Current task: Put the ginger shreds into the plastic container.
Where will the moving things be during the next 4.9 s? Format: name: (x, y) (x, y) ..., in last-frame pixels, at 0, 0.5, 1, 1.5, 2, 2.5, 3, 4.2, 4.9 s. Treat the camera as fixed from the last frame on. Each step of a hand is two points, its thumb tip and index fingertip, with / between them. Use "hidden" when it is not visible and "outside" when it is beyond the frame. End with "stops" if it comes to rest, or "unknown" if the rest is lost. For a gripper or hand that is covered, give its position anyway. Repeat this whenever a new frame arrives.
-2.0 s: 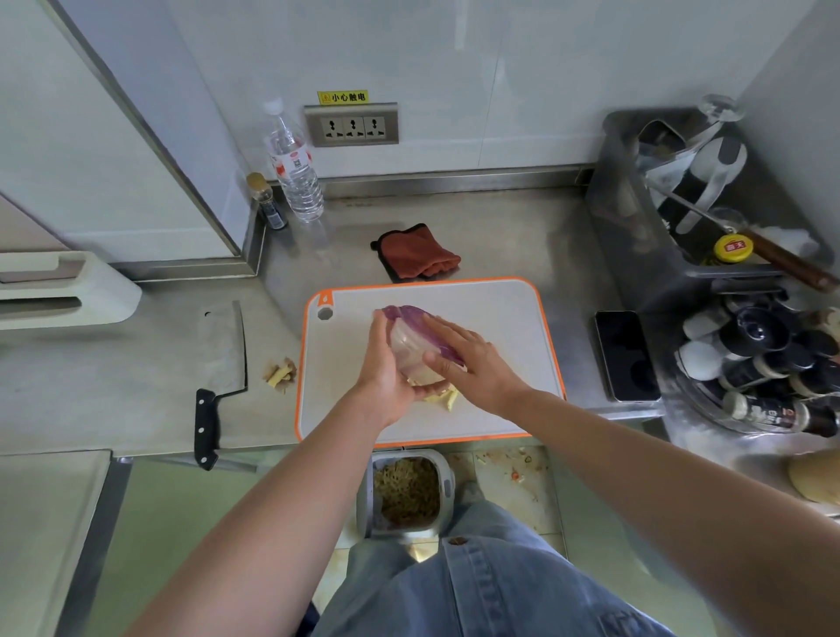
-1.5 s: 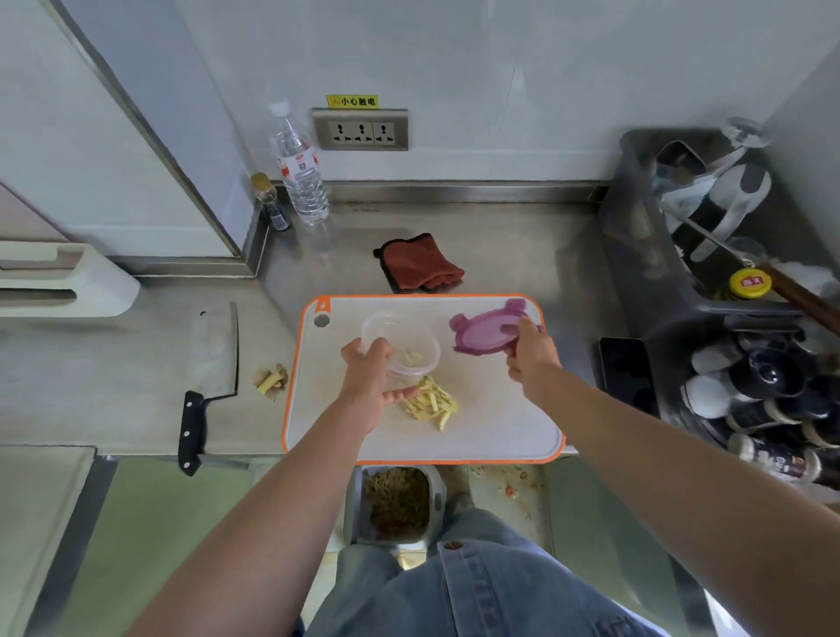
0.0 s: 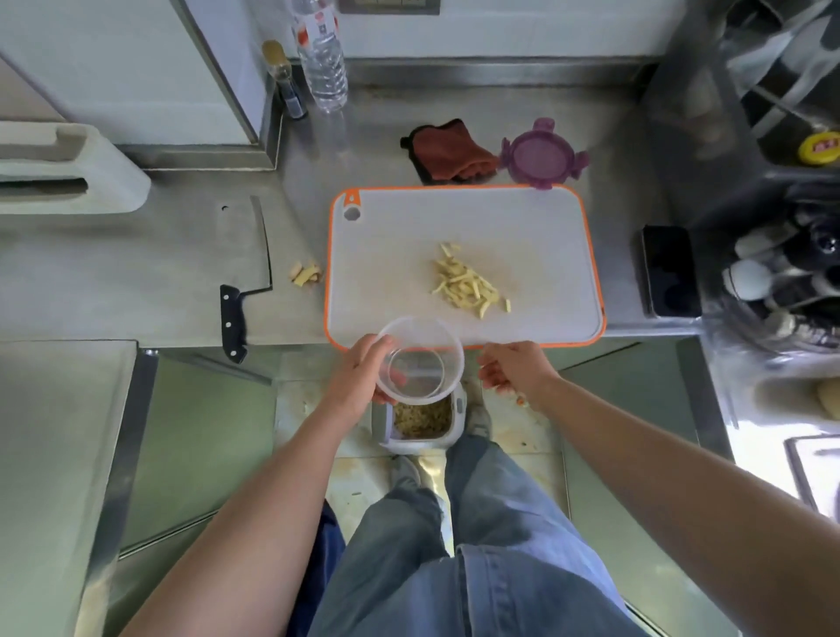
clear round plastic container: (419, 361) (438, 401) (459, 392) (464, 388) (458, 389) (456, 389) (452, 389) (453, 389) (441, 389)
pile of ginger shreds: (467, 284) (467, 284) (467, 284) (467, 284) (467, 284) (452, 300) (453, 308) (445, 351) (437, 382)
left hand: (392, 336)/(401, 345) (417, 399)/(418, 389) (443, 393)/(436, 384) (449, 388)/(441, 374) (442, 389)/(438, 377) (437, 389)/(434, 378) (430, 391)/(430, 367) (432, 390)/(433, 374) (422, 391)/(422, 375)
right hand: (487, 347)/(483, 365) (492, 344)/(488, 348) (500, 353)/(491, 367) (500, 339)/(487, 306) (490, 378)/(461, 356) (466, 328)/(452, 285) (453, 282)/(447, 246) (471, 367)/(454, 337) (436, 355)/(413, 332)

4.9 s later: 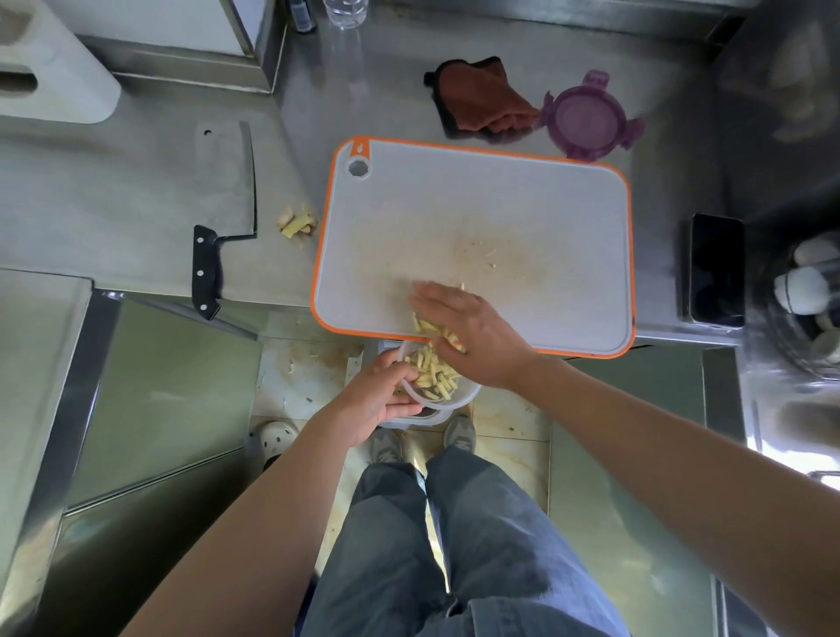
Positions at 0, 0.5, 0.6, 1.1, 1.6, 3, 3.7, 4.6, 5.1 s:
clear round plastic container: (438, 374) (443, 375) (443, 374) (443, 376) (443, 375) (473, 276) (481, 195) (488, 186) (485, 194)
purple snap-lock lid: (587, 121) (587, 121) (587, 121) (587, 121) (587, 121) (587, 121) (587, 121) (481, 195) (480, 201)
pile of ginger shreds: (434, 368) (442, 369) (440, 369) (441, 376) (440, 375) (474, 280) (486, 197) stops
left hand: (417, 375)/(419, 355) (420, 376)/(422, 356) (420, 376)/(422, 355) (422, 376)/(426, 361) (421, 376)/(423, 358) (439, 275)/(443, 268) (455, 203)/(446, 203) (430, 175)/(450, 213) (442, 201)/(411, 192)
right hand: (437, 337)/(414, 307) (461, 336)/(450, 299) (459, 363)/(441, 330) (462, 376)/(436, 346) (471, 362)/(444, 354) (558, 271)/(533, 258) (567, 183)/(565, 165) (526, 163)/(528, 142) (507, 176)/(524, 131)

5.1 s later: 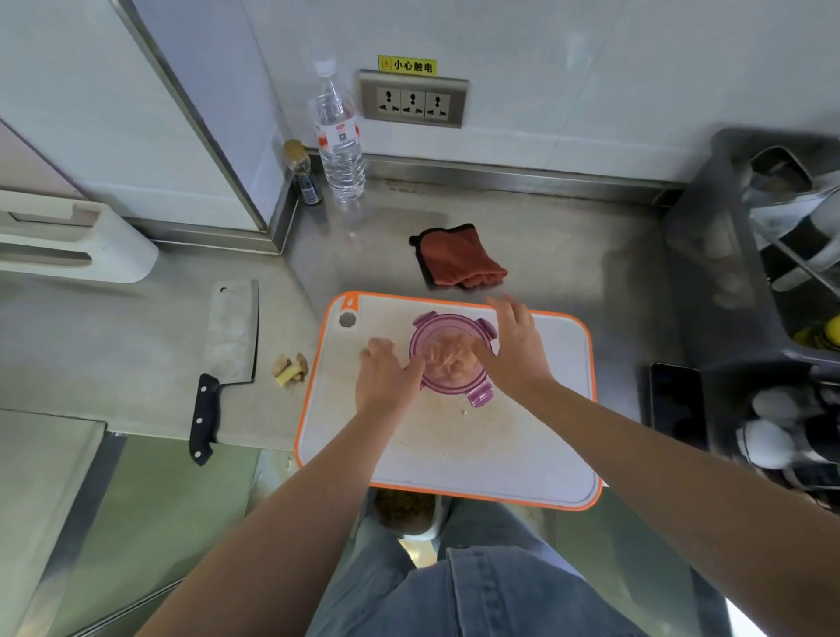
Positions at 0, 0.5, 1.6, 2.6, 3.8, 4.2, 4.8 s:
left hand: (416, 357)/(391, 344) (439, 372)/(429, 344) (436, 398)/(452, 393) (448, 347)/(420, 323) (448, 345)/(420, 321) (433, 345)/(390, 364) (437, 357)/(415, 401)
right hand: (472, 338)/(487, 299) (464, 372)/(470, 339) (482, 319)/(487, 278) (463, 350)/(492, 320) (464, 393)/(451, 318) stops

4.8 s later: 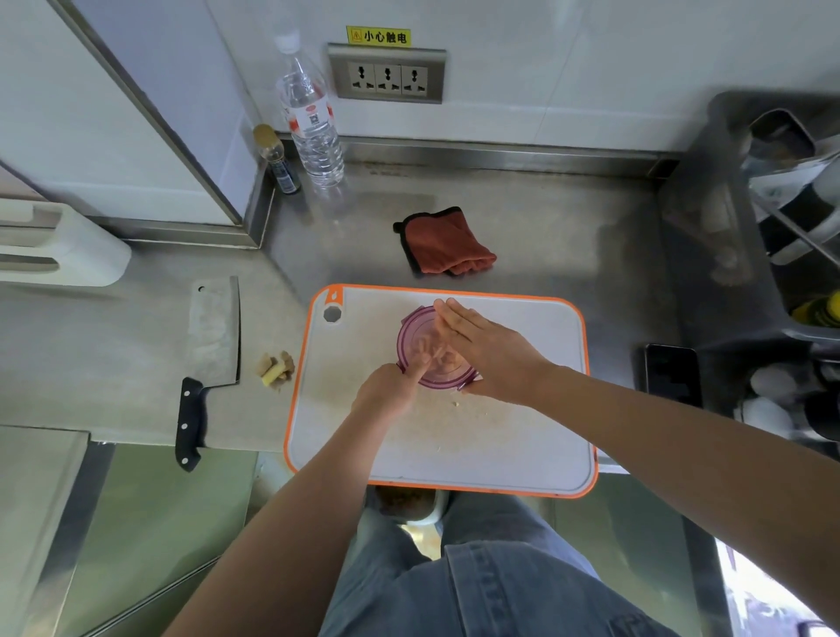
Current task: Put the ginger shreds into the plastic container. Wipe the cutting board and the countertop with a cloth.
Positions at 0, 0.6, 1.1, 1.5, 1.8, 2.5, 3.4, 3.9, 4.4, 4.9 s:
clear round plastic container: (440, 351) (450, 335) (541, 253) stops
purple snap-lock lid: (440, 347) (449, 328) (544, 244) stops
pile of ginger shreds: (442, 355) (452, 340) (539, 258) (533, 267) stops
left hand: (426, 349)/(405, 396) (386, 335)/(396, 370) (403, 372)/(398, 337) (373, 389)/(357, 354) (365, 409)/(344, 371) (375, 426)/(350, 374) (341, 433)/(344, 389) stops
right hand: (452, 388)/(436, 312) (474, 321)/(489, 329) (548, 267)/(548, 275) (524, 332)/(526, 308) (468, 415)/(458, 369) (440, 416)/(455, 368) (423, 463)/(434, 409) (414, 491)/(414, 432) (413, 523)/(391, 488) (404, 496)/(381, 460)

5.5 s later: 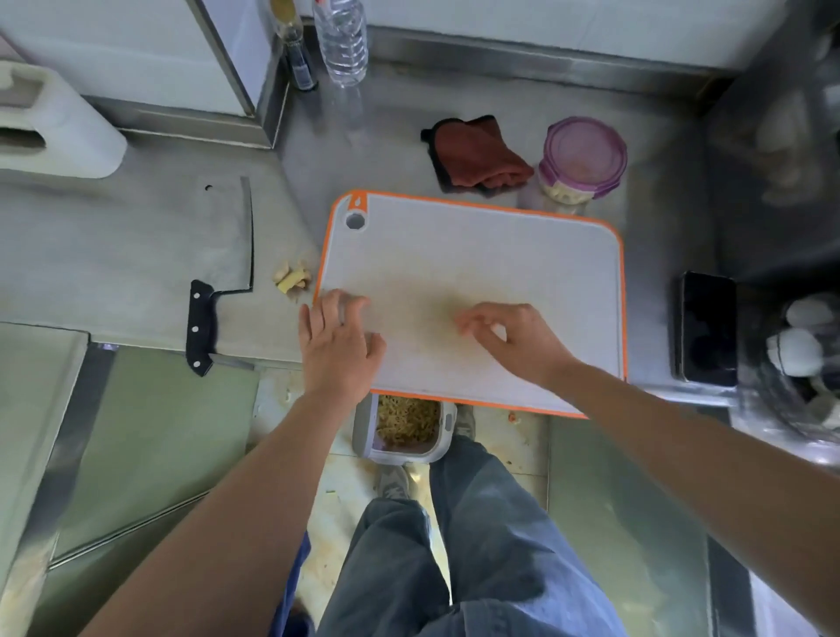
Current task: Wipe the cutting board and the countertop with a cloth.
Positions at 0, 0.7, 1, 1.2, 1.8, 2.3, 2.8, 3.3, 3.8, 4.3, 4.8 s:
red cloth with black trim: (475, 155) (467, 154) (466, 224) (468, 279) (487, 305) (490, 336) (581, 282) (520, 277) (496, 290) (514, 295) (439, 279)
left hand: (372, 331)/(363, 293) (412, 328)/(375, 272) (415, 304)/(372, 265) (432, 253)/(414, 263) (424, 297)/(422, 284) (474, 293)/(471, 323) (381, 331)/(376, 278) stops
right hand: (476, 321)/(458, 321) (482, 179)/(479, 162) (488, 197)/(478, 181) (493, 245)/(474, 231) (499, 302)/(493, 304) (503, 333)/(504, 306) (561, 296)/(591, 265) (531, 314)/(516, 269) (513, 320)/(519, 256) (527, 312)/(525, 277) (458, 300)/(441, 264)

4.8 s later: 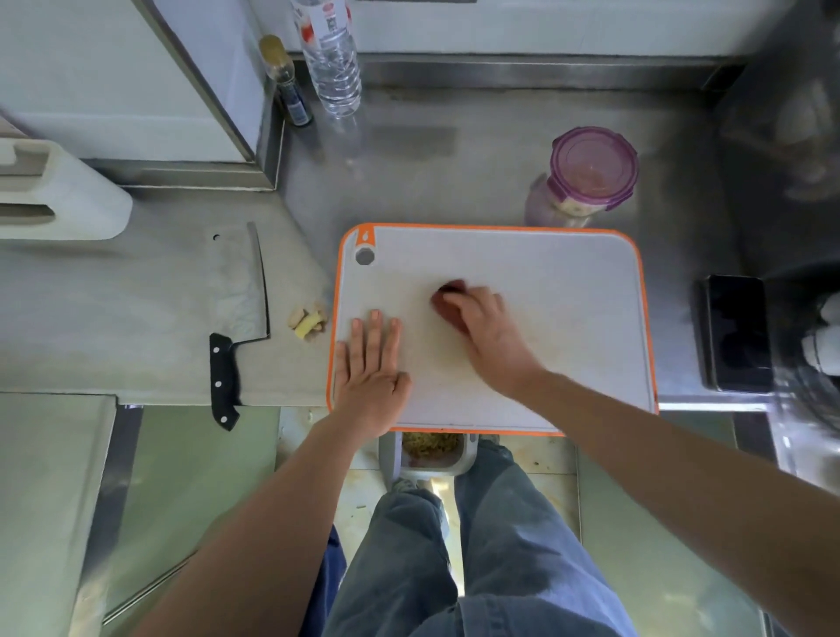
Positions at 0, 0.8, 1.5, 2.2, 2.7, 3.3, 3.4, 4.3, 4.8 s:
red cloth with black trim: (454, 306) (428, 288) (390, 245) (426, 392) (429, 375) (466, 377) (476, 388) (503, 404) (524, 417)
left hand: (399, 367)/(388, 315) (349, 392)/(346, 350) (325, 386)/(329, 352) (326, 386)/(329, 371) (327, 383)/(330, 372) (397, 406)/(393, 363) (397, 409)/(395, 361) (406, 424)/(394, 360) (405, 426)/(393, 361)
right hand: (477, 327)/(455, 292) (449, 310)/(415, 287) (413, 264)/(381, 236) (450, 365)/(426, 401) (461, 357)/(424, 385) (496, 396)/(454, 367) (507, 390)/(464, 365) (528, 423)/(497, 384) (546, 440)/(525, 398)

